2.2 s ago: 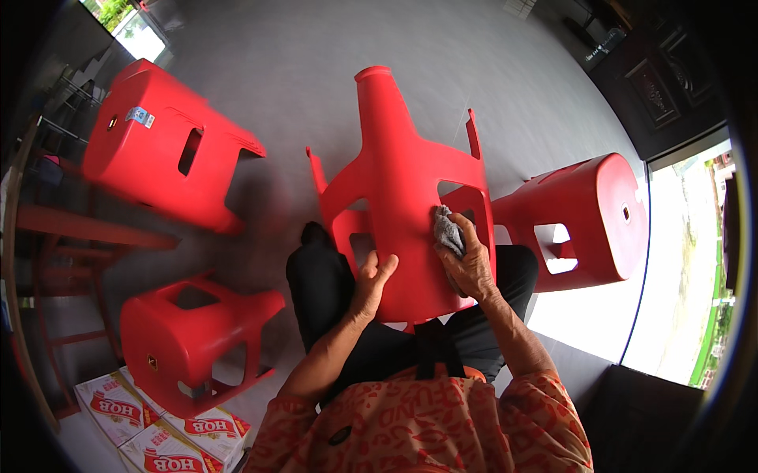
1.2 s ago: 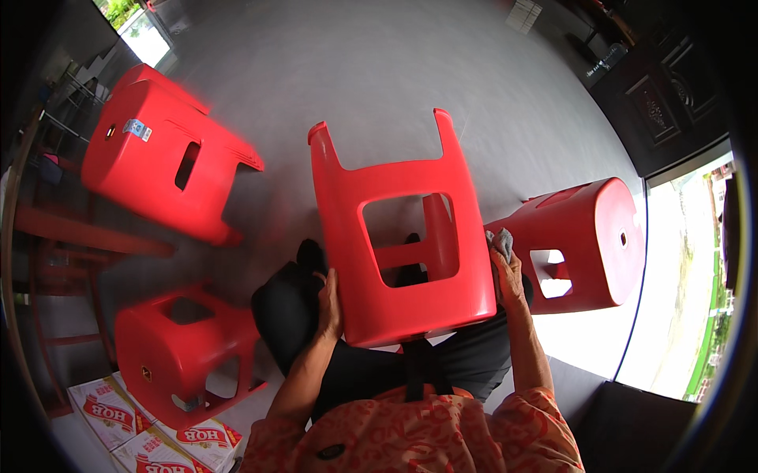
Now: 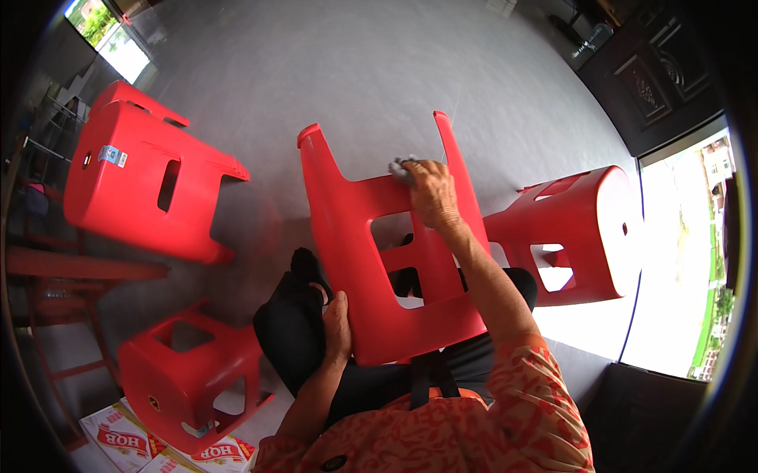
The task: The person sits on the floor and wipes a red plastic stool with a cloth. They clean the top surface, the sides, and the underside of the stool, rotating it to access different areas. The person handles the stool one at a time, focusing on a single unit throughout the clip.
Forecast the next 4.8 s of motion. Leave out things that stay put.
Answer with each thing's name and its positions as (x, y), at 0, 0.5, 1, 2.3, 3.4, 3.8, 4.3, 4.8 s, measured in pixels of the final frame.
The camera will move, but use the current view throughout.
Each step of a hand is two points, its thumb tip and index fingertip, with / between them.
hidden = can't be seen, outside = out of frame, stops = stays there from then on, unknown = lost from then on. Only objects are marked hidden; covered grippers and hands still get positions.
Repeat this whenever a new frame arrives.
grey cloth: (403, 170) (399, 174) (405, 173) (327, 163) (358, 286) (377, 215) (389, 307) (347, 233)
left hand: (336, 295)/(355, 292) (350, 292)/(359, 309) (348, 289)/(358, 305) (364, 292)/(371, 301) (335, 286)/(358, 286) (344, 284)/(359, 297) (342, 281)/(358, 283) (324, 287)/(352, 278)
right hand: (416, 182)/(406, 162) (412, 191)/(402, 167) (414, 185)/(408, 162) (343, 166)/(324, 159) (379, 304)/(357, 283) (382, 237)/(389, 201) (403, 325)/(385, 300) (353, 254)/(342, 227)

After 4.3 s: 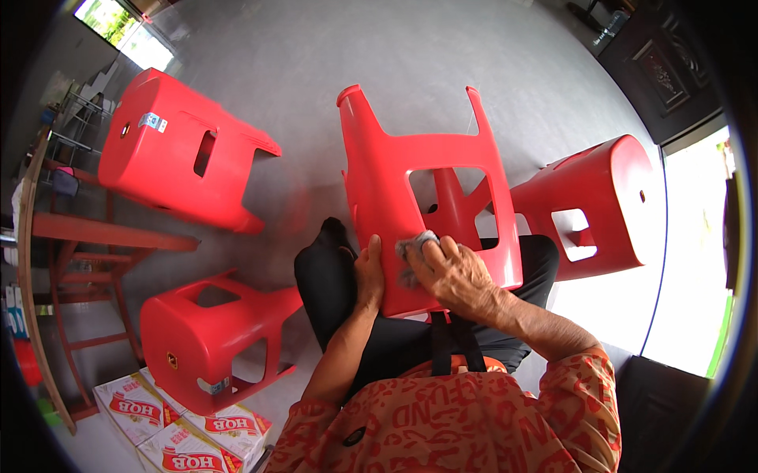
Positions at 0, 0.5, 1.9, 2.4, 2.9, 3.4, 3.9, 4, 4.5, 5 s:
grey cloth: (413, 254) (375, 187) (486, 187) (474, 259) (403, 226) (486, 165) (383, 153) (352, 156) (361, 226) (428, 266)
left hand: (369, 236)/(385, 243) (352, 245)/(380, 240) (361, 237)/(373, 237) (364, 237)/(376, 236) (368, 234)/(384, 242) (372, 237)/(384, 256) (372, 240)/(382, 261) (373, 240)/(384, 257) (342, 246)/(375, 235) (353, 241)/(375, 237)
right hand: (427, 274)/(410, 246) (381, 208)/(370, 181) (489, 207)/(478, 185) (467, 290)/(466, 257) (413, 250)/(391, 224) (481, 180)/(480, 151) (393, 174)/(372, 157) (359, 178)/(343, 162) (376, 240)/(374, 232) (431, 295)/(422, 276)

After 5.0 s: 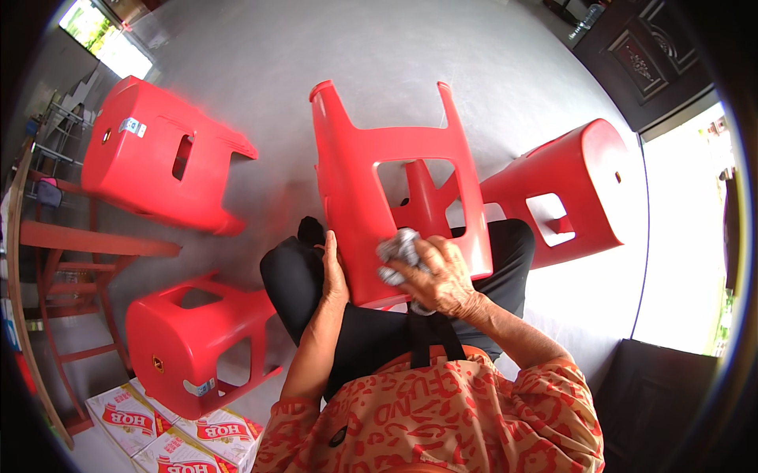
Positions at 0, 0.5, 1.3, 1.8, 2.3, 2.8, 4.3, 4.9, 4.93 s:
red plastic stool: (400, 201) (401, 202) (413, 206) (406, 206) (393, 183) (398, 175) stops
grey cloth: (400, 254) (484, 220) (497, 141) (485, 146) (450, 118) (406, 185) (361, 111) (331, 194) (328, 194)
left hand: (327, 234)/(350, 230) (333, 227)/(345, 223) (307, 161)/(323, 163) (317, 165)/(330, 169) (325, 157)/(322, 170) (338, 183)/(316, 171) (343, 188)/(321, 171) (301, 191)/(321, 175) (302, 191)/(321, 176)
right hand: (405, 283)/(395, 263) (476, 225)/(474, 203) (468, 144)/(470, 144) (454, 145)/(451, 145) (457, 134)/(455, 103) (418, 206)/(412, 180) (373, 120)/(357, 105) (352, 215)/(331, 203) (348, 213)/(327, 202)

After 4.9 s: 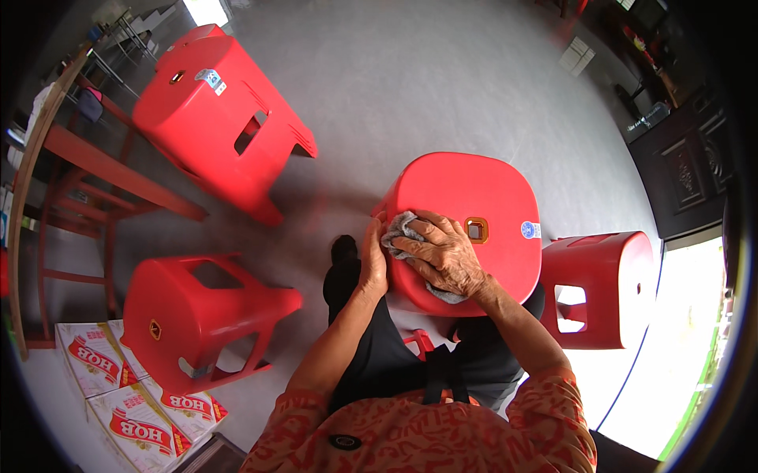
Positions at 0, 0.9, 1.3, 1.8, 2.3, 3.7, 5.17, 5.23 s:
grey cloth: (402, 234) (391, 259) (469, 257) (481, 248) (478, 228) (445, 239) (399, 188) (401, 182)
left hand: (371, 218)/(390, 209) (353, 211)/(389, 209) (395, 219)/(383, 205) (395, 217)/(385, 205) (393, 219)/(383, 210) (392, 221)/(383, 210) (376, 223)/(387, 216) (380, 223)/(387, 215)
right hand: (413, 258)/(399, 241) (400, 291)/(390, 281) (470, 283)/(468, 263) (480, 275)/(479, 253) (476, 246)/(472, 230) (451, 271)/(446, 241) (395, 209)/(393, 192) (395, 198)/(395, 182)

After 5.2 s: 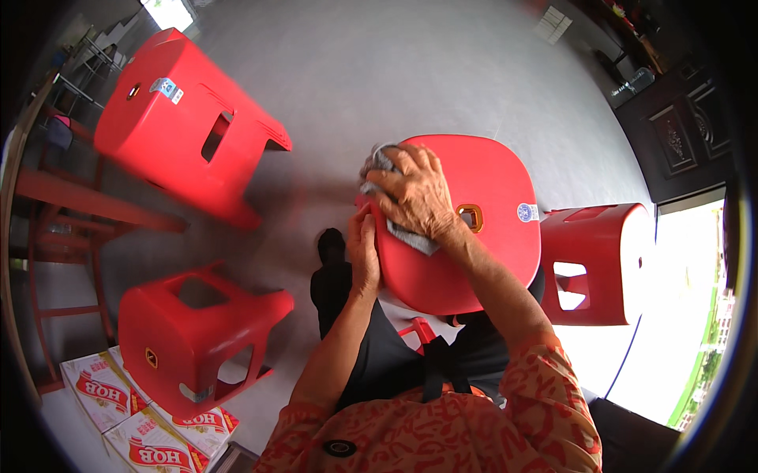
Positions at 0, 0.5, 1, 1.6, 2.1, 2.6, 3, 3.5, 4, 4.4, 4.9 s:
grey cloth: (381, 171) (378, 176) (387, 154) (479, 135) (465, 160) (360, 235) (443, 256) (515, 246) (490, 259) (489, 260) (524, 232)
left hand: (364, 217)/(371, 206) (354, 215)/(370, 200) (375, 217)/(369, 204) (371, 214)/(369, 202) (372, 211)/(367, 200) (348, 218)/(372, 213) (350, 208)/(365, 203) (357, 202)/(332, 182) (467, 264)/(472, 222) (468, 269)/(475, 225) (479, 284)/(484, 232)
right hand: (377, 189)/(375, 172) (381, 205)/(373, 182) (383, 173)/(380, 152) (470, 146)/(476, 129) (451, 181)/(461, 154) (355, 275)/(347, 245) (431, 284)/(437, 259) (521, 235)/(536, 225) (485, 256)/(503, 246) (499, 253)/(495, 246) (529, 226)/(524, 208)

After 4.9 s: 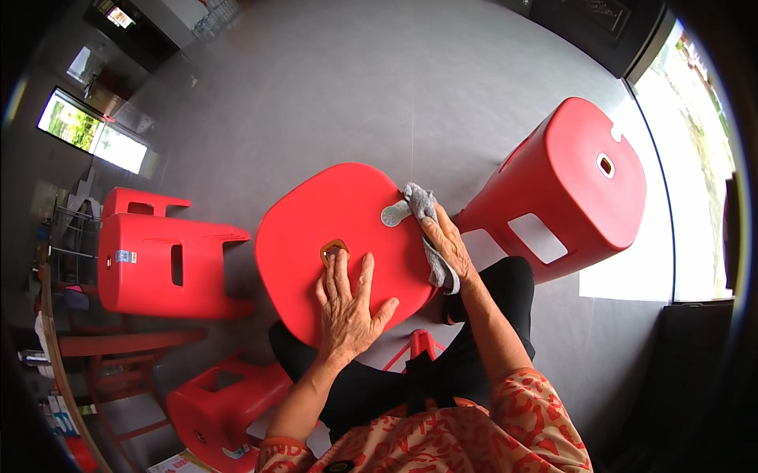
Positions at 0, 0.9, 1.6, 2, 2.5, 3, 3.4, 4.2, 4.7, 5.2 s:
grey cloth: (426, 225) (392, 196) (379, 242) (371, 276) (347, 254) (368, 283) (359, 266) (319, 227) (320, 298) (285, 209)
right hand: (423, 219)/(418, 200) (388, 207)/(387, 182) (388, 279)/(387, 245) (368, 300)/(376, 270) (350, 253)/(346, 237) (377, 291)/(356, 269) (362, 272)/(346, 256) (319, 247)/(308, 219) (334, 307)/(308, 297) (294, 220)/(274, 213)

